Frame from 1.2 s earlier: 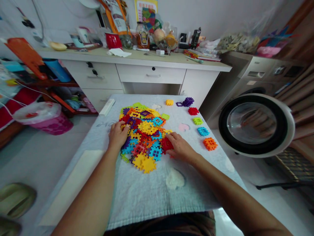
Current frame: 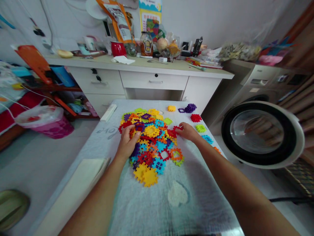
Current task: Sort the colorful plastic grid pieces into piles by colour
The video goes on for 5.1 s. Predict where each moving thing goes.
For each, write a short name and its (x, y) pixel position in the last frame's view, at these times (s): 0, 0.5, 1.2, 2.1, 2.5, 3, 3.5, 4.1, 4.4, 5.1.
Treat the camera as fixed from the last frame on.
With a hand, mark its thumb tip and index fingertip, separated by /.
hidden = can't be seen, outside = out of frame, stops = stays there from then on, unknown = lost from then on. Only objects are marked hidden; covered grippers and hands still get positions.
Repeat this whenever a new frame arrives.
red window grid piece: (179, 128) (179, 130) (196, 116) (197, 116) (197, 116) (197, 116) hidden hidden hidden hidden
red grid piece: (172, 133) (172, 133) (172, 133) (172, 133) (174, 135) (176, 137) (196, 116) stops
left hand: (138, 133)/(135, 126) (143, 143)/(135, 128) (140, 138)/(135, 130) (132, 133)/(129, 130) (133, 134)/(130, 130) (134, 134)/(131, 130) (133, 134)/(130, 130) (134, 134)/(130, 130) (133, 134)/(130, 130) (130, 132)/(128, 129)
right hand: (177, 131)/(179, 127) (180, 134)/(177, 128) (199, 120)/(195, 113) (186, 122)/(183, 117) (174, 141)/(169, 131) (179, 144)/(172, 135) (197, 120)/(196, 113) (200, 118)/(197, 112) (190, 120)/(188, 113) (175, 124)/(171, 117)

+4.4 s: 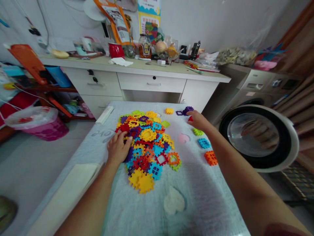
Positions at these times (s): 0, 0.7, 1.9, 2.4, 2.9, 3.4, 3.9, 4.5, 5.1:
yellow grid piece: hidden (172, 123) (169, 110) (169, 110) (169, 110) hidden hidden hidden hidden
yellow grid piece: hidden hidden (150, 114) (150, 114) (149, 114) (166, 113) (169, 109) hidden hidden
yellow grid piece: hidden hidden hidden hidden hidden (157, 119) (157, 119) (163, 114) (159, 110)
right hand: (188, 123)/(185, 116) (172, 127)/(169, 120) (173, 112)/(171, 107) (162, 116)/(160, 115) (151, 116)/(150, 111) (169, 118)/(166, 116) (167, 122)/(160, 114) (164, 118)/(161, 112) (159, 112)/(158, 107)

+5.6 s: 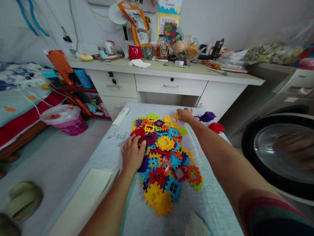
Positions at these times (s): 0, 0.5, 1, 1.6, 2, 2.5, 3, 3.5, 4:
yellow grid piece: (175, 125) (175, 125) (175, 125) (175, 125) (174, 124) (176, 120) (177, 117) (176, 114) hidden
right hand: (179, 118)/(176, 111) (187, 114)/(185, 106) (187, 116)/(183, 109) (178, 119)/(175, 115) (177, 125)/(175, 125) (178, 123)/(176, 119) (176, 121)/(175, 115) (177, 117)/(176, 112) (169, 122)/(167, 116)

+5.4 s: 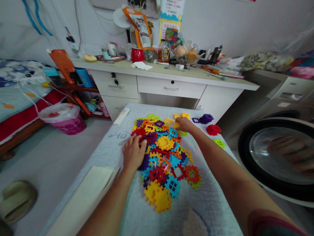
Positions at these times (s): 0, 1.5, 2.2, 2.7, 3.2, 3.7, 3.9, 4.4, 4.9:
yellow grid piece: (168, 121) (167, 121) (177, 116) stops
lime green grid piece: (183, 133) (183, 133) (183, 133) (183, 133) (183, 133) (183, 133) (183, 133) (182, 133) (191, 141)
right hand: (176, 128)/(176, 122) (168, 124)/(166, 119) (180, 117)/(177, 111) (186, 117)/(185, 107) (183, 121)/(185, 111) (185, 120)/(185, 113) (185, 121)/(185, 114) (187, 137)/(180, 129) (192, 135)/(192, 141)

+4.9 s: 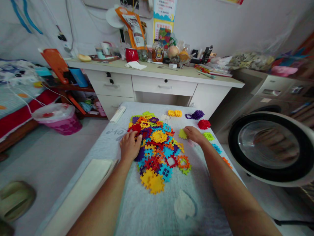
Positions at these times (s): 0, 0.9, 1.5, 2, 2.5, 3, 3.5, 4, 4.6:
lime green grid piece: (183, 134) (209, 133) stops
yellow grid piece: (180, 146) (180, 146) (180, 146) (180, 146) (181, 143) (183, 141) (184, 116) (178, 112) (178, 111)
right hand: (184, 129)/(184, 134) (211, 138)/(204, 129) (211, 138)/(206, 127) (180, 147)/(178, 139) (184, 148)/(181, 139) (187, 145)/(187, 139) (186, 120)/(186, 121) (182, 114)/(180, 113) (176, 114)/(182, 110)

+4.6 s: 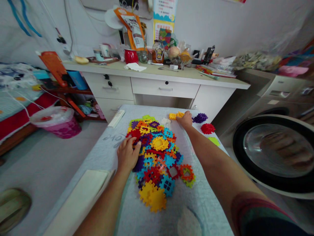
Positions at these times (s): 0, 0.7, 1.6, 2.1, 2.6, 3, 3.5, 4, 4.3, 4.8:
solid yellow grid piece: (159, 144) (159, 142) (169, 135) (170, 135) (170, 141) (169, 143) (170, 144) (182, 113) stops
right hand: (178, 118)/(184, 114) (161, 149)/(160, 135) (171, 136)/(173, 134) (172, 135)/(173, 134) (174, 146)/(167, 137) (173, 148)/(165, 139) (171, 153)/(165, 142) (180, 116)/(181, 111) stops

